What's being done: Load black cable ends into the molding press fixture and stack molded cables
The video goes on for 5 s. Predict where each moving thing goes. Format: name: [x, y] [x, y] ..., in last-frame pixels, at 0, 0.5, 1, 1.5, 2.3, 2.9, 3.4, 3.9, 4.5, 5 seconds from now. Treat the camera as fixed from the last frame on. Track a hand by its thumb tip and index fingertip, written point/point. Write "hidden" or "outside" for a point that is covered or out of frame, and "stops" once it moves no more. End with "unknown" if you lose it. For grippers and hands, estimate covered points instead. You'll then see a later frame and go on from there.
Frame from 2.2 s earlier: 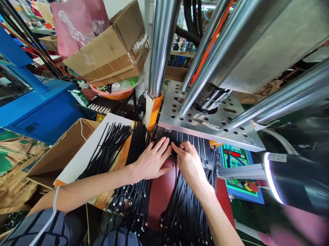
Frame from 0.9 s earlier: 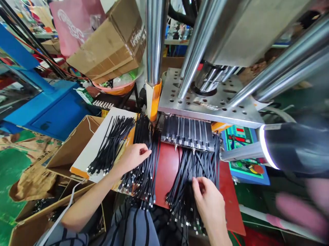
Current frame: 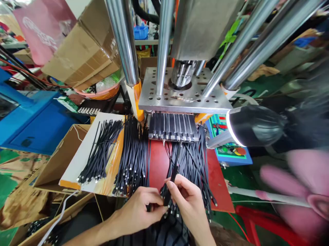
pair of black flat cables: [172, 179] [171, 172] [167, 170] [167, 134] [170, 124] [171, 123] [168, 126] [174, 125] stops
pair of black flat cables: hidden hidden hidden hidden hidden hidden hidden hidden [163, 174] [179, 179]
left hand: [166, 207]/[165, 211] [173, 166]/[175, 172] [178, 173]/[171, 172] [165, 119]/[164, 120] [167, 144]/[169, 134] [171, 131]/[169, 119] [159, 126]/[158, 125] [142, 155]/[140, 162] [164, 177]/[164, 187] [170, 211]/[169, 213]
right hand: [170, 181]/[171, 195] [171, 188]/[165, 182] [165, 173]/[167, 184] [170, 155]/[180, 165] [167, 119]/[167, 119] [176, 122]/[170, 116] [176, 130]/[173, 124] [176, 177]/[179, 185] [161, 213]/[165, 223] [176, 180]/[178, 193]

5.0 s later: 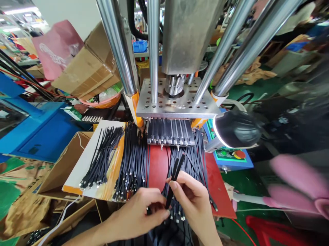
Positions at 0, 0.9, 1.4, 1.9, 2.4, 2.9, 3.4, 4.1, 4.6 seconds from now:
pair of black flat cables: [173, 181] [166, 171] [165, 168] [173, 131] [176, 131] stops
left hand: [166, 213]/[165, 215] [173, 167]/[167, 168] [174, 152]/[168, 154] [168, 124]/[168, 122] [172, 149]/[175, 141] [180, 152]/[177, 136] [175, 124]/[173, 121] [141, 159]/[140, 164] [169, 182]/[169, 195]
right hand: [169, 181]/[172, 194] [163, 183]/[162, 188] [158, 182]/[163, 192] [175, 135]/[186, 142] [173, 127]/[176, 132] [184, 135]/[175, 131] [179, 121]/[174, 117] [191, 174]/[194, 179] [174, 203]/[176, 208]

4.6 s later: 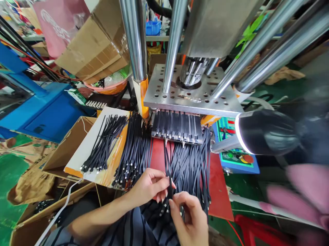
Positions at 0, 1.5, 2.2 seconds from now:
pair of black flat cables: [170, 183] [178, 179] [177, 174]
left hand: [174, 179]/[171, 192] [177, 188]/[176, 183] [192, 182]/[184, 183]
right hand: [175, 200]/[177, 205] [171, 186]/[176, 200] [173, 182]/[169, 188]

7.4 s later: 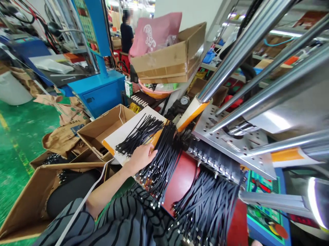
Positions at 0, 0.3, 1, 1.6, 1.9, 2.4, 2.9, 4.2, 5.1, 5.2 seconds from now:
left hand: [157, 152]/[155, 152] [156, 150]/[156, 150] [146, 178]/[142, 183] [154, 195]/[148, 205] [155, 196]/[142, 208] [192, 213]/[184, 203] [197, 195]/[194, 180] [192, 189]/[193, 177] [174, 224]/[197, 207] [169, 225]/[196, 210]

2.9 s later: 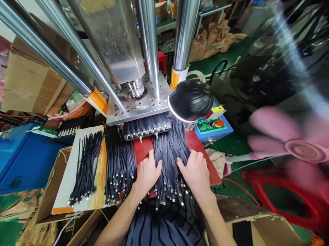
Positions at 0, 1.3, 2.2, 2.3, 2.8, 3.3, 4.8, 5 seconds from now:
bunch of molded black cables: hidden hidden hidden hidden hidden hidden [145, 114] [127, 125]
left hand: [160, 160]/[153, 152] [154, 160]/[151, 150] [158, 201]/[160, 173] [158, 205]/[160, 176] [161, 199]/[163, 176] [157, 199]/[163, 178] [154, 209]/[154, 191] [127, 189]/[125, 168]
right hand: [179, 157]/[187, 153] [186, 158]/[187, 152] [194, 183]/[189, 169] [195, 196]/[190, 175] [195, 199]/[189, 180] [195, 200]/[191, 181] [139, 107]/[141, 107] [144, 126]/[142, 122]

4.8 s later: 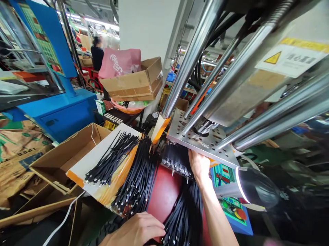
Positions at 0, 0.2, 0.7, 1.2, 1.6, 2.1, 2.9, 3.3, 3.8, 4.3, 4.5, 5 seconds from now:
bunch of molded black cables: [191, 157] [188, 161] [180, 235] outside outside [129, 160] [118, 151] [116, 155] stops
black plastic runner scrap: hidden [204, 169] [190, 213] outside hidden hidden hidden hidden hidden hidden hidden hidden
black flat cable: hidden hidden hidden hidden hidden hidden [151, 191] [149, 198] [162, 199] [169, 213] [165, 214] [162, 206]
black flat cable: hidden hidden hidden hidden hidden hidden hidden hidden [175, 212] [177, 238] [176, 232] [169, 207]
left hand: outside/[167, 235] [155, 213]/[160, 191] outside outside outside [108, 179]/[111, 176] [116, 163]/[114, 153] [128, 186]/[131, 180] [165, 213]/[161, 226] [179, 216]/[179, 230] [174, 215]/[175, 225] [171, 226]/[174, 239]
right hand: [191, 150]/[189, 149] [204, 175]/[202, 170] [197, 222]/[207, 206] outside outside [125, 153]/[125, 157] [148, 216]/[146, 218] [149, 222]/[150, 232] [176, 219]/[176, 228] outside outside outside

